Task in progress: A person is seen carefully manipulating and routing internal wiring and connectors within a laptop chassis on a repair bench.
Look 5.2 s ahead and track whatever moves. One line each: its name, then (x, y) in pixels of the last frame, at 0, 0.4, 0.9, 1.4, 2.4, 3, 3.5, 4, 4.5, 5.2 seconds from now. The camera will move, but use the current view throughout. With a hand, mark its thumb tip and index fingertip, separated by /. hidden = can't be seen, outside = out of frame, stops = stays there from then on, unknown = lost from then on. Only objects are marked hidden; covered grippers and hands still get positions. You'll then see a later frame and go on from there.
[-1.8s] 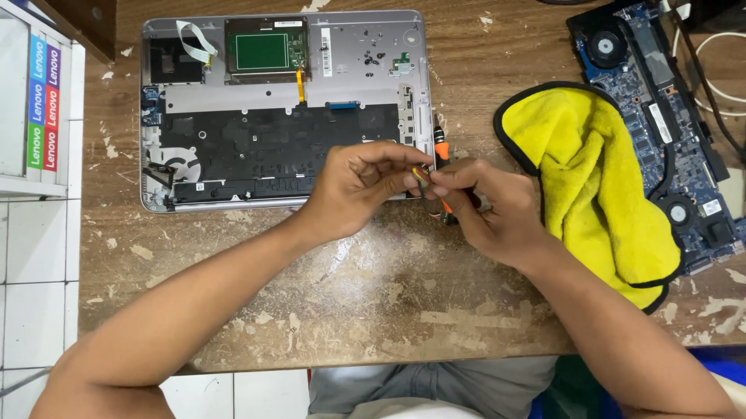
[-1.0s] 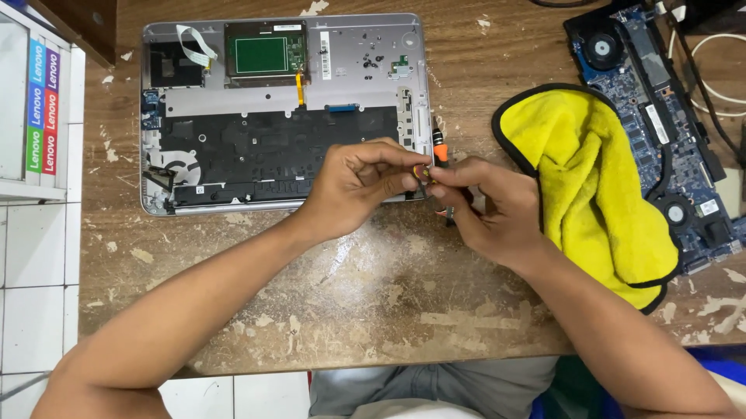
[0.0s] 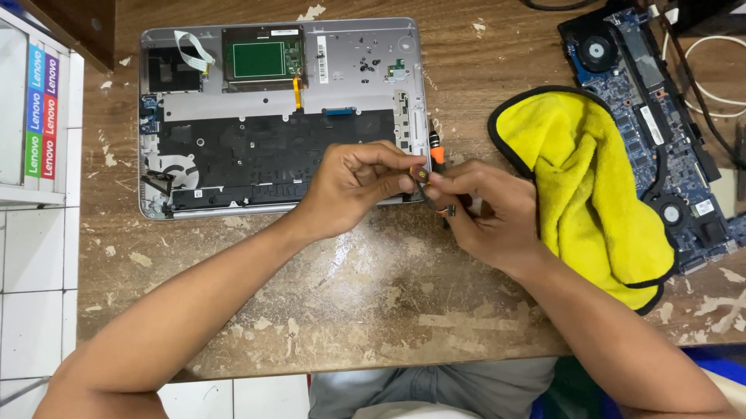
small yellow-handled brush: (427, 178) (427, 177) (428, 181) (439, 171) (431, 177) (450, 164) (450, 194) (452, 184) (451, 186) (461, 180)
right hand: (430, 182)/(429, 187) (427, 181)/(429, 188) (426, 182)/(424, 186) (438, 174)/(436, 178) (429, 178)/(428, 185) (447, 168)/(445, 171) (429, 179)/(426, 187) (437, 173)/(431, 178) (436, 172)/(431, 180) (451, 162)/(444, 171)

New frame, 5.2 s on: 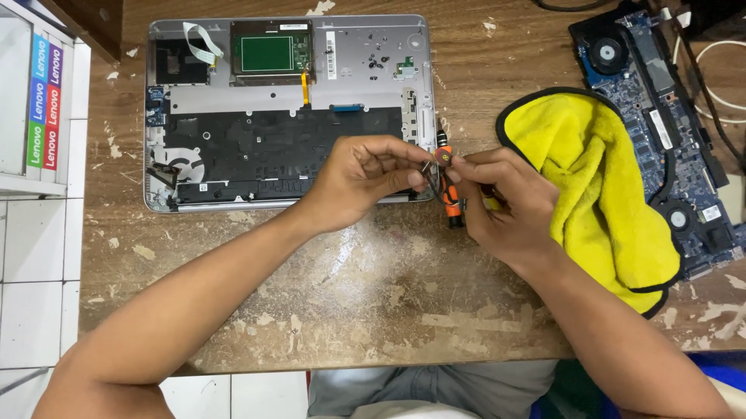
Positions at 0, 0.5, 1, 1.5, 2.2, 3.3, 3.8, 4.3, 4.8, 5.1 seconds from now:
small yellow-handled brush: (469, 180) (439, 174) (440, 173) (451, 168) (435, 181) (447, 167) (471, 180) (438, 176) (452, 161) (446, 167)
left hand: (420, 178)/(429, 156) (416, 179)/(428, 161) (417, 181)/(429, 164) (417, 181)/(427, 161) (421, 183)/(432, 162) (415, 165)/(423, 144) (415, 173)/(425, 154) (419, 182)/(430, 166) stops
right hand: (459, 162)/(452, 171) (448, 171)/(437, 181) (453, 170)/(441, 179) (455, 167)/(450, 174) (441, 177)/(432, 183) (453, 171)/(444, 172) (451, 174)/(450, 162) (443, 177)/(439, 181) (468, 163)/(455, 171) (458, 169)/(448, 177)

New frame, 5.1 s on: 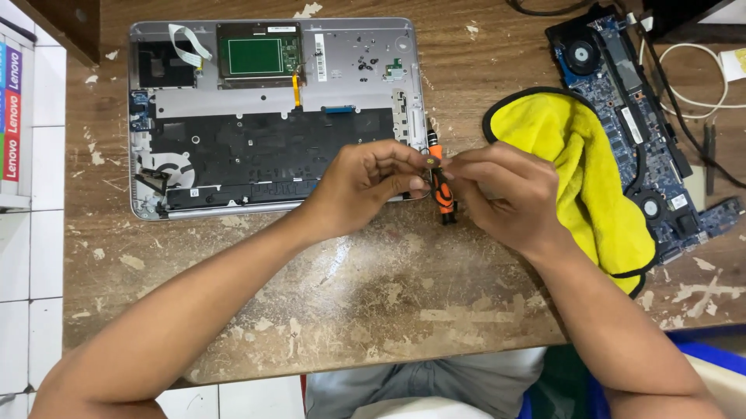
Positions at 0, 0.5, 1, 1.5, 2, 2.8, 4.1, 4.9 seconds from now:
small yellow-handled brush: (441, 165) (437, 177) (493, 172) (444, 181) (449, 166) (437, 175) (434, 172) (442, 170)
black cable with connector: (432, 184) (431, 190) (425, 184) (431, 188) (424, 178) (425, 181) (418, 180) (408, 176)
left hand: (418, 183)/(426, 167) (419, 185)/(427, 167) (417, 181)/(426, 157) (418, 186)/(422, 163) (414, 173)/(420, 152) (416, 176)/(419, 147) (410, 165)/(416, 151) (400, 152)/(405, 140)
right hand: (451, 167)/(443, 176) (443, 175)/(440, 182) (472, 165)/(472, 165) (453, 177)/(439, 181) (460, 164)/(449, 168) (444, 181)/(443, 173) (435, 173)/(438, 178) (439, 172)/(442, 177)

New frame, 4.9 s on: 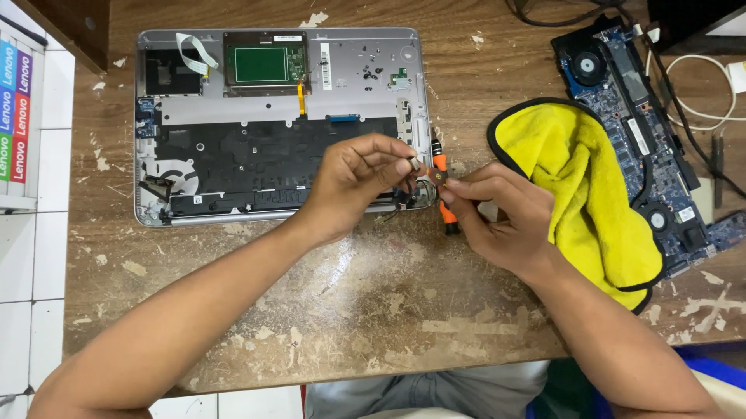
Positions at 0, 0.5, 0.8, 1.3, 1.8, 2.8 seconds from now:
small yellow-handled brush: (446, 182) (438, 183) (438, 182) (454, 217) (444, 180) (448, 193)
black cable with connector: (413, 186) (420, 194) (416, 193) (415, 192) (418, 198) (419, 207)
left hand: (405, 163)/(410, 150) (414, 177)/(422, 167) (410, 171)/(413, 158) (413, 176)/(416, 153) (420, 191)/(416, 147) (420, 202)/(408, 143)
right hand: (443, 183)/(446, 188) (438, 183)/(441, 191) (439, 183)/(443, 189) (442, 195)/(441, 188) (449, 187)/(452, 182) (451, 198)/(456, 194)

